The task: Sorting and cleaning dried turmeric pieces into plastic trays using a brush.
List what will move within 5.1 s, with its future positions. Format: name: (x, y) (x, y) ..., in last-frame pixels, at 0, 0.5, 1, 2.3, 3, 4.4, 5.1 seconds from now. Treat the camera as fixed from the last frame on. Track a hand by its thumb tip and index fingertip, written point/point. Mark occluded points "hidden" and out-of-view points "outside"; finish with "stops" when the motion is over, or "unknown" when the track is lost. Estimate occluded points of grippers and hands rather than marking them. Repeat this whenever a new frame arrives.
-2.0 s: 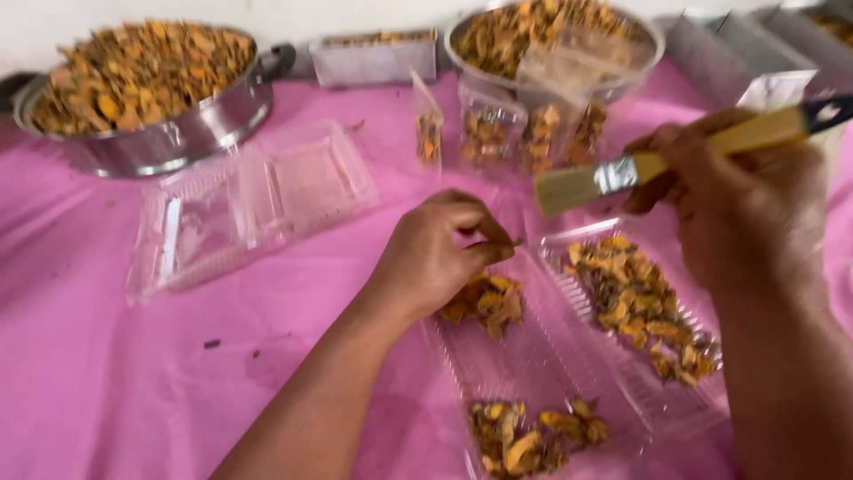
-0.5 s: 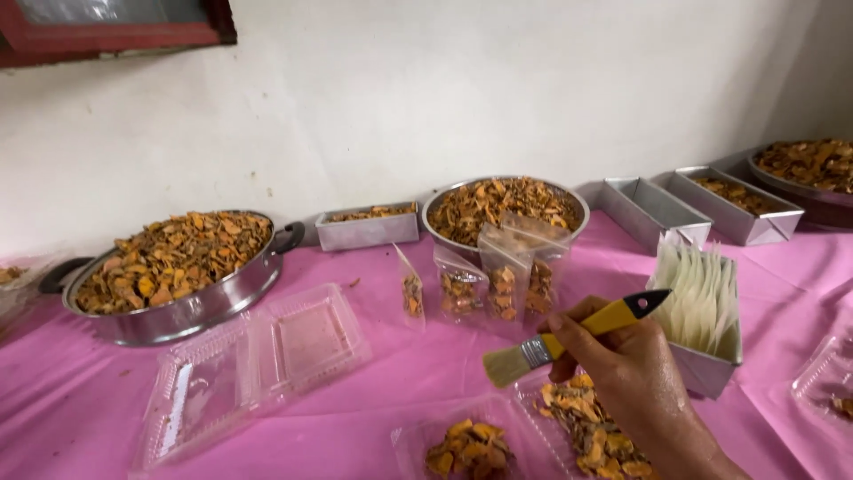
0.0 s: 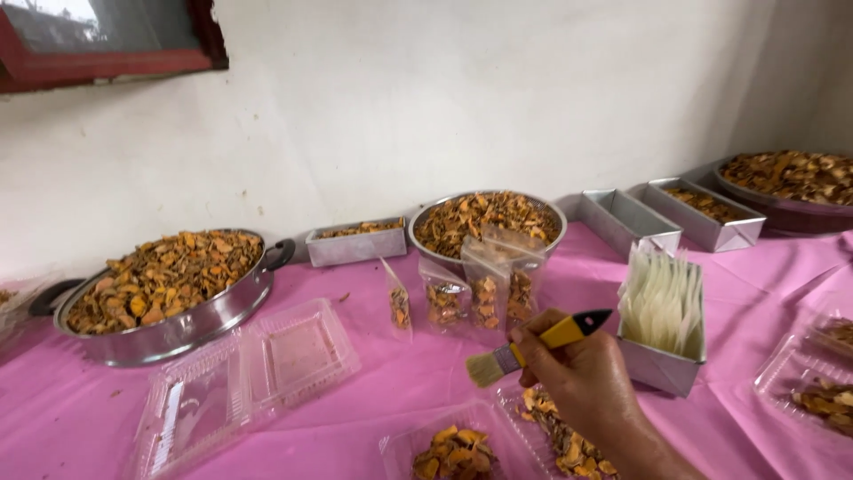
yellow-handled paintbrush: (537, 345) (528, 344) (521, 351) (562, 337) (542, 371) (560, 352) (570, 346)
right hand: (519, 340)/(515, 346) (506, 339)/(509, 351) (502, 347)/(502, 357) (534, 325)/(543, 338) (517, 363)/(516, 375) (538, 334)/(549, 348) (545, 323)/(555, 340)

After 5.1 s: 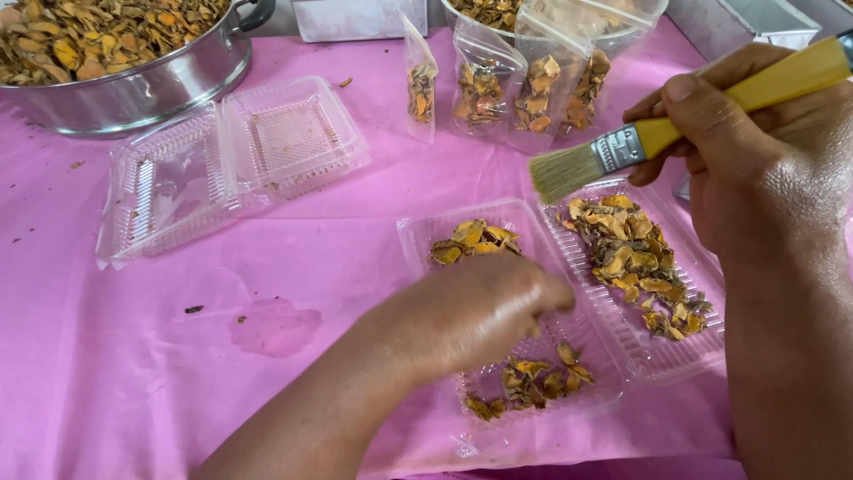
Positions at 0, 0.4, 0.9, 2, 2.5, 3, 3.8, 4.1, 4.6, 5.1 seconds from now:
yellow-handled paintbrush: (700, 117) (702, 118) (721, 104) (702, 118) (726, 111) (682, 122) (701, 122) (693, 132) (665, 143) (588, 166)
dried turmeric piece: hidden hidden hidden (552, 390) (514, 182) (517, 183) (522, 184) (504, 183) hidden hidden
left hand: (525, 326)/(562, 324) (540, 372)/(539, 376) (544, 400)/(578, 392) (516, 369)/(535, 392) (519, 201)/(521, 176) (513, 198)/(520, 176) (519, 200)/(529, 179) (502, 204)/(509, 180) (497, 202)/(498, 184) (478, 242)/(494, 240)
right hand: (673, 80)/(676, 109) (663, 88)/(675, 109) (668, 85)/(677, 112) (656, 97)/(654, 121) (699, 92)/(681, 113) (652, 100)/(630, 117) (701, 81)/(698, 98) (667, 121)/(652, 145) (630, 130)/(618, 148) (558, 178)/(558, 175)

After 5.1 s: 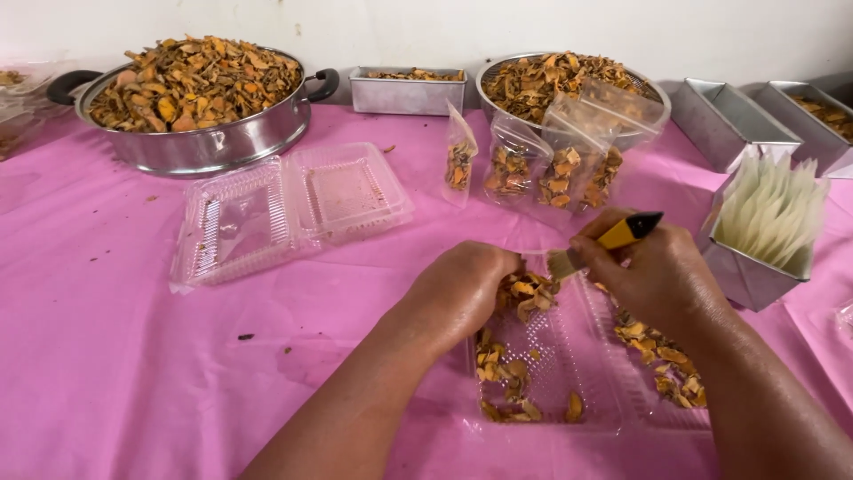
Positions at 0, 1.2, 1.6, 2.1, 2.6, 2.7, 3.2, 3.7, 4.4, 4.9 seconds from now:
yellow-handled paintbrush: (604, 241) (610, 244) (620, 238) (663, 226) (669, 219) (643, 231) (663, 222) (637, 232) (653, 222) (666, 217)
dried turmeric piece: hidden hidden hidden (513, 257) (514, 250) (514, 249) (515, 248) (507, 239) hidden hidden
left hand: (504, 299)/(518, 298) (487, 375)/(496, 390) (491, 367)/(501, 373) (517, 278)/(513, 262) (520, 269)/(512, 254) (517, 274)/(511, 256) (513, 269)/(511, 254) (514, 253)/(505, 242) (486, 283)/(493, 286) (469, 316)/(489, 334)
right hand: (578, 249)/(577, 247) (586, 244)/(585, 242) (596, 238)/(593, 236) (630, 221)/(628, 228) (626, 215)/(622, 213) (619, 220)/(612, 223) (620, 220)/(618, 218) (610, 221)/(601, 235) (615, 210)/(617, 223) (623, 206)/(626, 220)

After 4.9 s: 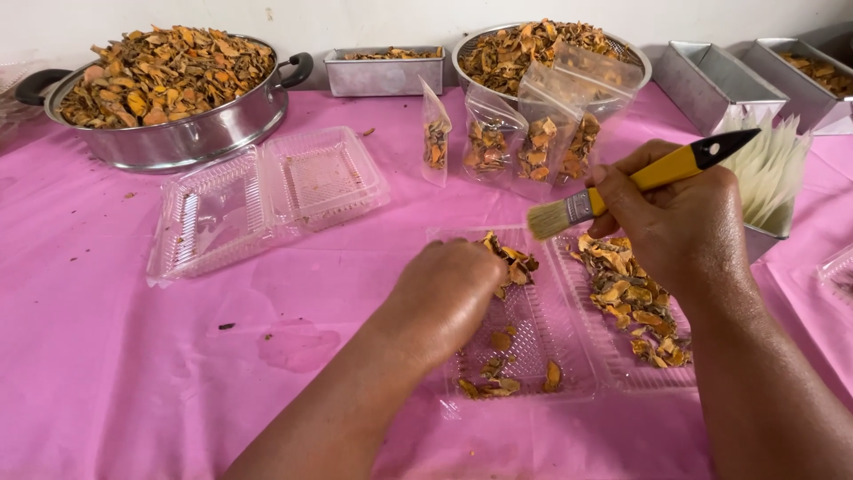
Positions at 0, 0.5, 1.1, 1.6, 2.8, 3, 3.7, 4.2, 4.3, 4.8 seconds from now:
yellow-handled paintbrush: (640, 180) (638, 184) (631, 188) (634, 187) (631, 189) (630, 190) (647, 183) (603, 202) (636, 181) (625, 191)
left hand: (451, 293)/(470, 309) (457, 333)/(471, 343) (468, 329)/(476, 338) (454, 330)/(471, 338) (449, 329)/(465, 324) (449, 338)/(464, 327) (482, 279)/(502, 264) (494, 247)/(498, 217) (498, 250)/(504, 217) (453, 243)/(473, 216)
right hand: (596, 172)/(600, 186) (594, 178)/(596, 188) (590, 177)/(591, 193) (591, 175)/(591, 191) (591, 180)/(591, 192) (588, 181)/(589, 193) (604, 170)/(602, 182) (575, 198)/(570, 207) (602, 174)/(595, 186) (591, 177)/(588, 198)

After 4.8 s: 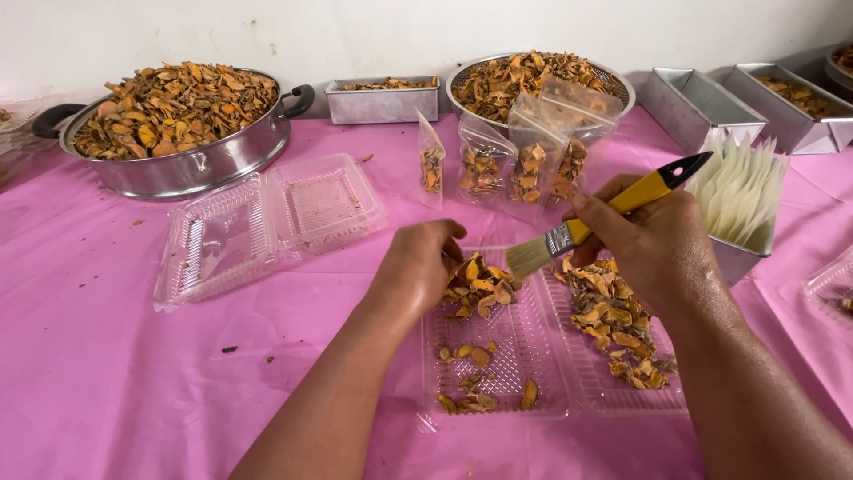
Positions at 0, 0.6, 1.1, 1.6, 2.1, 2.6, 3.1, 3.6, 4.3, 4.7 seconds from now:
yellow-handled paintbrush: (608, 212) (618, 204) (621, 203) (629, 203) (615, 210) (617, 209) (556, 252) stops
left hand: (448, 263)/(467, 237) (474, 364)/(510, 341) (460, 359)/(470, 367) (475, 321)/(492, 321) (481, 287)/(487, 286) (459, 387)/(465, 370) (481, 376)/(508, 367) (474, 384)/(486, 394) (470, 392)/(498, 416) (468, 406)/(494, 414)
right hand: (575, 199)/(574, 220) (581, 192)/(578, 215) (585, 190)/(579, 212) (593, 188)/(588, 208) (579, 196)/(577, 217) (575, 195)/(575, 218) (538, 257)/(542, 268) (539, 252)/(547, 270) stops

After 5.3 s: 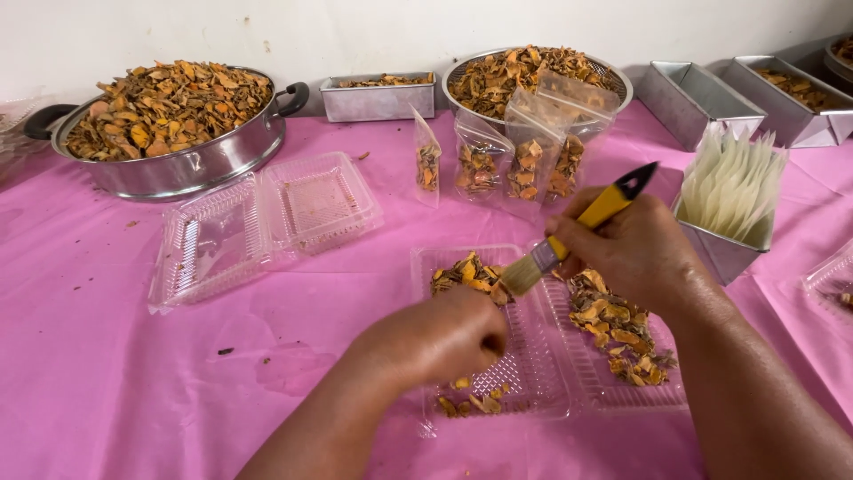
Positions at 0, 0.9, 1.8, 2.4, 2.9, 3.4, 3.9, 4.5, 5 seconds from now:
yellow-handled paintbrush: (578, 228) (564, 235) (603, 211) (618, 202) (615, 203) (632, 195) (623, 199) (607, 209) (595, 212)
left hand: (482, 358)/(481, 367) (463, 241)/(462, 236) (455, 278)/(480, 266) (478, 399)/(511, 424) (470, 406)/(492, 417) (502, 332)/(515, 336) (481, 246)/(483, 239) (426, 352)/(443, 379) (461, 402)/(469, 416)
right hand: (552, 226)/(553, 232) (534, 226)/(536, 231) (563, 191)/(558, 215) (576, 184)/(579, 208) (577, 186)/(578, 209) (595, 179)/(594, 197) (586, 180)/(579, 202) (567, 192)/(566, 213) (560, 198)/(562, 214)

